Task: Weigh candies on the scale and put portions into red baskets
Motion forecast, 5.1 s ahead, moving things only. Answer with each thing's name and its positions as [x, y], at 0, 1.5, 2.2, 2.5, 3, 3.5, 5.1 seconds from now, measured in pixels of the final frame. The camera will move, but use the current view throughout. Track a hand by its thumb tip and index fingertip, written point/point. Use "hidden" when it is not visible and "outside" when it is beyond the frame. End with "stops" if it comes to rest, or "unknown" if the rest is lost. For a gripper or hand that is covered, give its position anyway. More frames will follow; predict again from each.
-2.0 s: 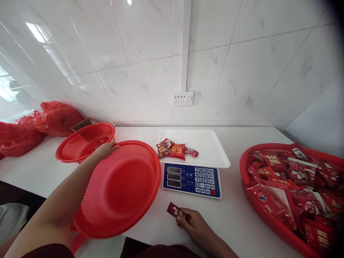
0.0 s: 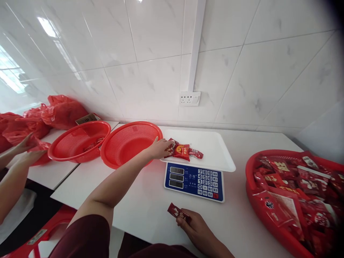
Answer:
dark red candy packet with white lettering: [177, 213] [176, 213] [177, 213] [176, 213] [178, 211] [177, 212] [196, 152]
dark red candy packet with white label: [169, 149] [130, 152] stops
maroon candy packet with gold print: [173, 143] [138, 143] stops
red candy packet with yellow emblem: [182, 151] [182, 151] [174, 143] [162, 148] [142, 154] hidden hidden
small crimson candy packet: [196, 153] [196, 153] [196, 153] [196, 153] [197, 154] [144, 144] [144, 144]
left hand: [172, 153]/[175, 143] [178, 149]/[179, 141] [176, 142]/[178, 136] [158, 133]/[157, 127] [194, 153]/[200, 152] [153, 156]/[154, 149] [188, 211]/[192, 213]

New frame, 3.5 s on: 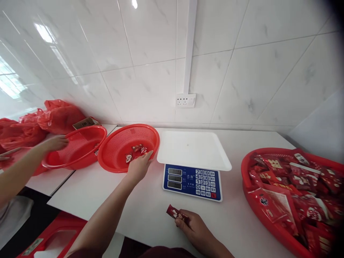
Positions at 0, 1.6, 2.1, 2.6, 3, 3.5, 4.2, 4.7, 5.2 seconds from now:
dark red candy packet with white lettering: [176, 214] [193, 153] stops
dark red candy packet with white lettering: hidden hidden hidden outside [202, 157] [191, 155] [201, 147] stops
red candy packet with black character: hidden hidden hidden outside [195, 176] [178, 192] [186, 202] [190, 208] [191, 210]
dark red candy packet with white label: hidden hidden hidden hidden [195, 170] [185, 183] [196, 198] [201, 205] [203, 208]
large pink and red snack packet: [273, 205] [273, 205] [273, 205] [273, 205] [273, 205] [273, 205] [273, 205] [266, 197] [272, 194]
left hand: [151, 158]/[152, 150] [187, 211]/[191, 214] [186, 210]/[190, 211] [188, 210]/[191, 210] [198, 179]/[196, 160] [181, 176]/[186, 175] [190, 187]/[193, 183] [196, 193]/[198, 190] [198, 197]/[201, 193]

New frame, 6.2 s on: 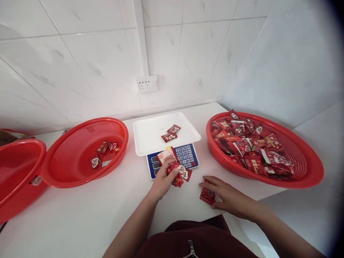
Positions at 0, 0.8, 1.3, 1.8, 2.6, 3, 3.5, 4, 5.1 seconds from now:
red candy packet with black character: [177, 181] [176, 179] [177, 182] [179, 189] [178, 187] [181, 189] [184, 193] [183, 192] [163, 170]
dark red candy packet with white label: [184, 172] [179, 172] [182, 175] [190, 185] [190, 183] [191, 185] [194, 189] [192, 189] [186, 184]
red candy packet with black character: [208, 195] [178, 135] [152, 139] stops
large pink and red snack packet: [167, 157] [165, 156] [167, 157] [244, 128] [251, 130] stops
small orange candy: hidden hidden hidden hidden hidden [220, 135] [190, 129] [162, 129] [162, 129]
left hand: [178, 167]/[177, 161] [177, 169]/[175, 161] [179, 171]/[180, 164] [186, 176]/[186, 169] [187, 175]/[186, 169] [187, 176]/[187, 170] [191, 181]/[189, 173] [191, 183]/[188, 173] [164, 172]/[161, 166]
right hand: [216, 205]/[200, 185] [183, 139]/[180, 132] [172, 150]/[171, 152] [270, 127]/[274, 118] [230, 134]/[225, 134] [224, 136]/[224, 136] [191, 131]/[191, 130] [168, 126]/[165, 118] [185, 181]/[179, 182]

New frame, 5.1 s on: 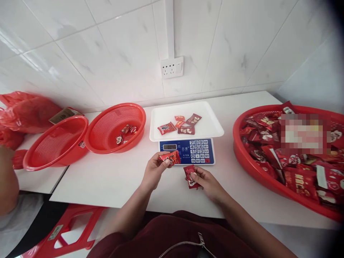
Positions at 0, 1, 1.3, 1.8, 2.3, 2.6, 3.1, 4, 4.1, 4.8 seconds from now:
red plastic mesh basket: [56, 143] [56, 143] [56, 143] [56, 143] [56, 143] [56, 143] [56, 143] [56, 143] [56, 143] [45, 147]
red candy packet with black character: [170, 158] [171, 129] stops
dark red candy packet with white label: [192, 176] [183, 181] [183, 180] [187, 178] hidden hidden hidden hidden hidden hidden
red candy with gold edges: hidden hidden hidden hidden hidden [339, 137] [219, 166] [184, 179] [184, 179] [181, 182]
left hand: [169, 159]/[169, 154] [186, 182]/[184, 168] [186, 180]/[185, 174] [184, 175]/[184, 169] [186, 179]/[189, 175] [186, 181]/[189, 177] [187, 181]/[190, 177] [183, 176]/[184, 171] [181, 175]/[182, 170] [105, 135]/[96, 131]
right hand: [190, 173]/[186, 173] [183, 187]/[177, 172] [183, 185]/[183, 187] [189, 182]/[190, 189] [323, 150]/[312, 137] [339, 145]/[336, 136] [228, 168]/[235, 170] [180, 181]/[177, 176] [180, 181]/[177, 177] [179, 184]/[176, 176]

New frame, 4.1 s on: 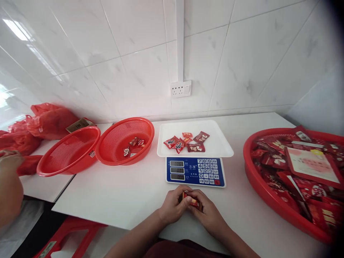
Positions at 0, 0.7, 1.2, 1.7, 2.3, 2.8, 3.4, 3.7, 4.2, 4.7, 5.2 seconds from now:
red plastic mesh basket: [69, 151] [64, 154] [67, 174] [109, 189] [126, 207] stops
dark red candy packet with white lettering: [196, 148] [196, 148] [196, 148] [196, 148] [196, 148] [196, 148] [196, 148] [196, 148] [196, 148] [190, 142] [169, 140]
red candy packet with black character: [179, 145] [179, 145] [179, 145] [179, 145] [179, 145] [179, 145] [179, 145] [184, 147] [149, 179] stops
red candy packet with black character: [171, 142] [171, 142] [171, 142] [171, 142] [174, 142] [172, 143] [153, 192] stops
red candy with gold edges: [192, 201] [189, 204] [189, 202] [188, 205] [188, 205] [189, 206] [189, 207] [188, 205] [187, 208] stops
left hand: [189, 196]/[190, 190] [116, 146]/[108, 141] [108, 160]/[101, 156] [150, 212]/[155, 186] [176, 150]/[181, 136] [169, 146]/[178, 137] [158, 149]/[164, 135] [187, 153]/[192, 145] [180, 156]/[184, 139] [198, 143]/[193, 137] [175, 145]/[172, 142]
right hand: [187, 202]/[185, 198] [187, 206]/[184, 197] [187, 207]/[182, 198] [187, 210]/[182, 201] [187, 211]/[182, 201] [187, 212]/[181, 202] [186, 212]/[181, 202] [187, 211]/[182, 201] [186, 214]/[181, 204] stops

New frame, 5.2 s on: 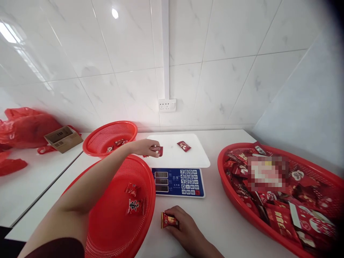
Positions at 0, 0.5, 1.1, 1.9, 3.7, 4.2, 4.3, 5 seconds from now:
red plastic mesh basket: [110, 138] [110, 138] [110, 138] hidden [33, 168] hidden hidden hidden
red plastic mesh basket: [107, 211] [107, 211] [107, 211] hidden [101, 168] [104, 164] [104, 163] [110, 154]
dark red candy packet with white lettering: [155, 151] [134, 158] [105, 167] stops
dark red candy packet with white lettering: [184, 146] [185, 147] [153, 163] hidden hidden hidden hidden hidden
red candy with gold edges: [170, 221] [170, 220] [170, 220] [164, 223] [175, 158] [172, 155] stops
left hand: [159, 156]/[157, 153] [176, 149]/[187, 145] [146, 151]/[154, 147] unknown
right hand: [169, 227]/[163, 216] [169, 227]/[164, 216] [169, 226]/[164, 217] [164, 230]/[158, 218] [175, 166]/[179, 149] [247, 186]/[244, 171] [257, 192]/[258, 174] [277, 185]/[272, 178]

